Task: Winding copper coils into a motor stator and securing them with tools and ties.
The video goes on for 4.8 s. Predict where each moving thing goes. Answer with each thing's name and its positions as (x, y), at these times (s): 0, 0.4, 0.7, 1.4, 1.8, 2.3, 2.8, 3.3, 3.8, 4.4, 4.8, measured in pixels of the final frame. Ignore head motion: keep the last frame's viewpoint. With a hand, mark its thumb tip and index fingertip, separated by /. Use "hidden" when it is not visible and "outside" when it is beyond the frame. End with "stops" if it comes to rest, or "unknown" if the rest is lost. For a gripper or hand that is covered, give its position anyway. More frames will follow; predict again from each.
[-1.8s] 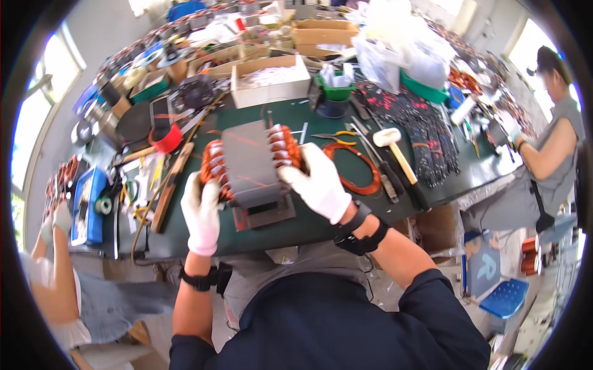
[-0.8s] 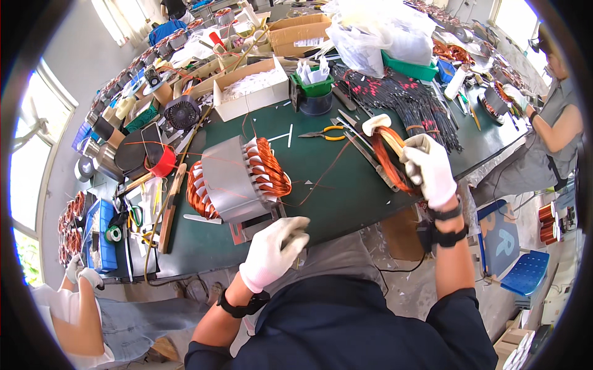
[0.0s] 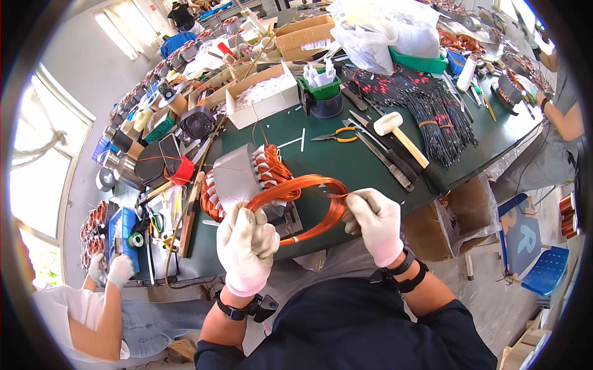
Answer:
loose copper wire coil: (298, 209) (279, 204) (282, 210) (276, 222) (270, 233) (304, 226) (290, 218) (296, 219) (295, 223) (308, 223) (288, 220)
left hand: (240, 206)/(258, 206) (228, 209)/(246, 213) (243, 202)/(253, 200) (228, 228)/(251, 228) (229, 229)/(249, 253) (276, 250)/(291, 254) (247, 224)/(264, 242) (268, 231)/(282, 243) (260, 233)/(274, 243) (284, 248)/(294, 253) (227, 233)/(241, 227)
right hand: (350, 198)/(344, 199) (402, 178)/(392, 184) (325, 186)/(330, 155) (305, 200)/(309, 187) (296, 224)/(264, 218) (304, 244)/(304, 243) (308, 250)/(307, 244) (306, 246)/(306, 239) (311, 245)/(314, 241) (306, 241)/(307, 239) (367, 232)/(364, 232)

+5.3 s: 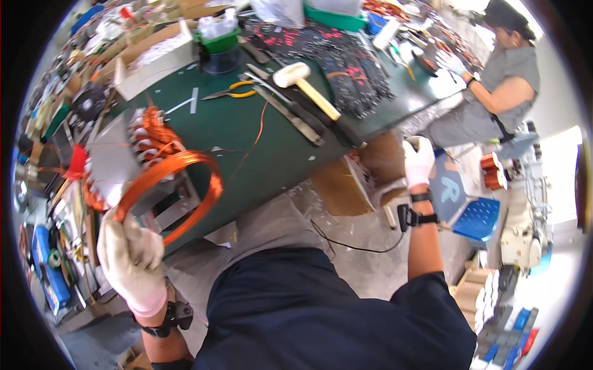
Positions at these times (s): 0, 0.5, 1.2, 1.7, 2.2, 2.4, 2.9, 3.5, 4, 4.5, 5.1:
motor stator with copper windings: (122, 157) (122, 157) (122, 157) (122, 157) (122, 157) (132, 163) (138, 162) (134, 161) (134, 164) (134, 166) (154, 156)
loose copper wire coil: (170, 198) (184, 219) (177, 205) (191, 208) (192, 199) (215, 121) (203, 147) (204, 152) (193, 157) (175, 175) (194, 165)
left hand: (107, 223)/(125, 206) (146, 211)/(170, 223) (157, 214)/(152, 201) (141, 223)/(133, 206) (143, 242)/(136, 213) (95, 216)/(102, 194) (110, 196)/(112, 164) (89, 176)/(110, 161) (85, 184)/(106, 167) (87, 199)/(113, 172) (126, 185)/(127, 151)
right hand: (404, 144)/(407, 141) (188, 208)/(163, 187) (201, 217)/(176, 205) (207, 254)/(208, 242) (213, 236)/(177, 163) (216, 153)/(233, 109) (189, 172)/(203, 134) (189, 165)/(196, 147) (182, 168)/(186, 154) (167, 183)/(174, 174) (195, 184)/(198, 133)

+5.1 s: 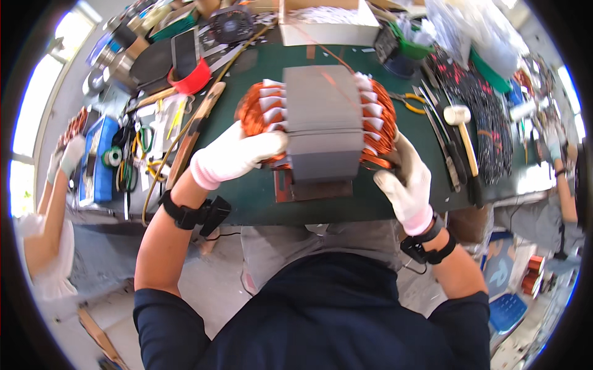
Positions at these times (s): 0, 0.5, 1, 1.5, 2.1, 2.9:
motor stator with copper windings: (322, 124) (310, 125) (296, 126) (314, 125) (321, 133) (325, 135)
left hand: (280, 139)/(292, 101) (285, 171)/(257, 104) (273, 162)/(251, 114) (271, 181)/(270, 107) (284, 138)/(297, 126) (280, 138)/(285, 127)
right hand: (364, 179)/(379, 128) (346, 162)/(367, 112) (339, 164)/(360, 111) (372, 166)/(372, 117) (359, 112)/(351, 109) (358, 133)/(353, 117)

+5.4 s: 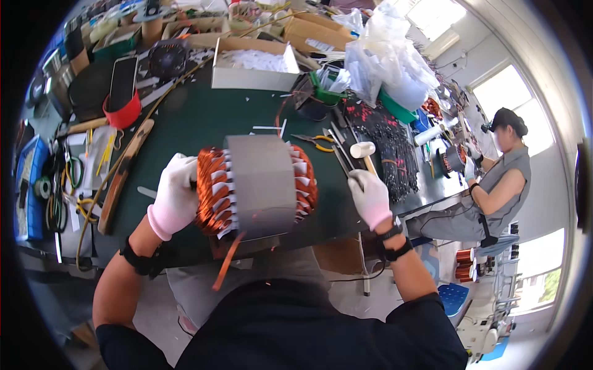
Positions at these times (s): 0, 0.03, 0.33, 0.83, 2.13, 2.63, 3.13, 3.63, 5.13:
left hand: (213, 172)/(208, 181) (210, 170)/(206, 181) (212, 176)/(207, 182) (232, 181)/(227, 176) (231, 185)/(223, 179) (231, 179)/(231, 153) (232, 176)/(237, 155) (235, 174)/(238, 155) (233, 171)/(233, 150)
right hand: (349, 185)/(349, 181) (356, 176)/(357, 175) (357, 173)/(364, 167) (384, 189)/(379, 173) (359, 198)/(348, 183) (367, 197)/(362, 190) (387, 198)/(382, 188) (387, 199)/(382, 189) (373, 201)/(368, 185)

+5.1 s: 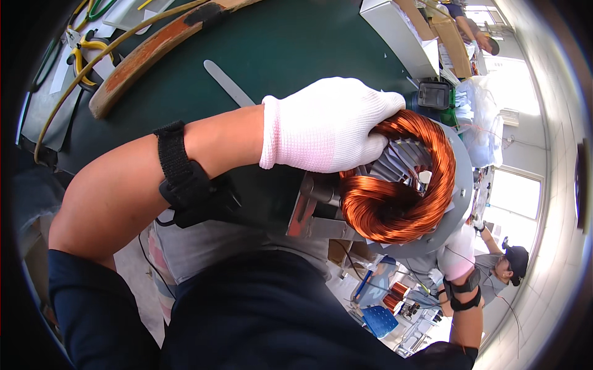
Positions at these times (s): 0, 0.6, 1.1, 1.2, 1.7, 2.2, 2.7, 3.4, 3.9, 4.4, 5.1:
motor stator with copper windings: (412, 185) (414, 183) (415, 185) (415, 185) (415, 186) (413, 185) (413, 184) (413, 185) (412, 186) (418, 190) (350, 150)
left hand: (379, 139)/(392, 116) (384, 138)/(394, 119) (382, 139)/(394, 121) (383, 136)/(393, 118) (383, 137)/(392, 120) (382, 137)/(391, 120) (383, 135)/(394, 115) (385, 140)/(395, 120) (381, 142)/(388, 122) (378, 157)/(388, 133) (334, 106)/(346, 134)
right hand: (431, 233)/(435, 217) (436, 236)/(448, 224) (426, 224)/(427, 210) (425, 227)/(426, 214) (422, 222)/(423, 210) (419, 219)/(421, 209) (435, 235)/(438, 226) (435, 234)/(435, 217) (433, 227)/(428, 205) (410, 179)/(396, 156) (396, 158)/(394, 170)

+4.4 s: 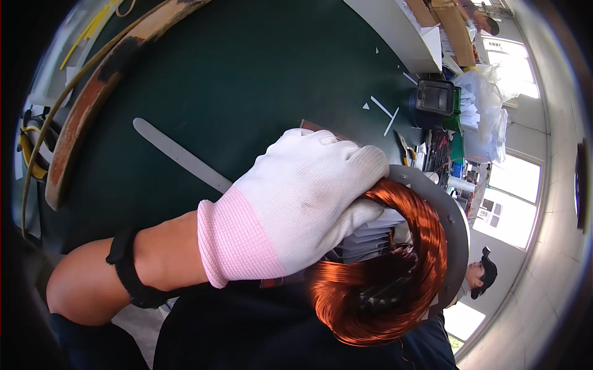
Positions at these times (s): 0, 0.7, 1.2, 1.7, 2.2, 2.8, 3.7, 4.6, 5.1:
motor stator with copper windings: (398, 254) (291, 167) (180, 138) (123, 136) (195, 214) (107, 215) (126, 282) (225, 184) (277, 146)
long flat steel tongs: hidden (423, 235) (410, 211) (395, 234) (449, 197) (388, 234) hidden (442, 206) (407, 183)
left hand: (356, 210)/(370, 179) (301, 142)/(319, 173) (100, 147)/(115, 115) unknown
right hand: (397, 220)/(383, 188) (384, 185)/(379, 207) (382, 217)/(393, 213) (391, 254)/(397, 246) (363, 212)/(370, 188) (384, 243)/(396, 225) (354, 249)/(366, 229) (453, 144)/(461, 122) (406, 200)/(408, 196)

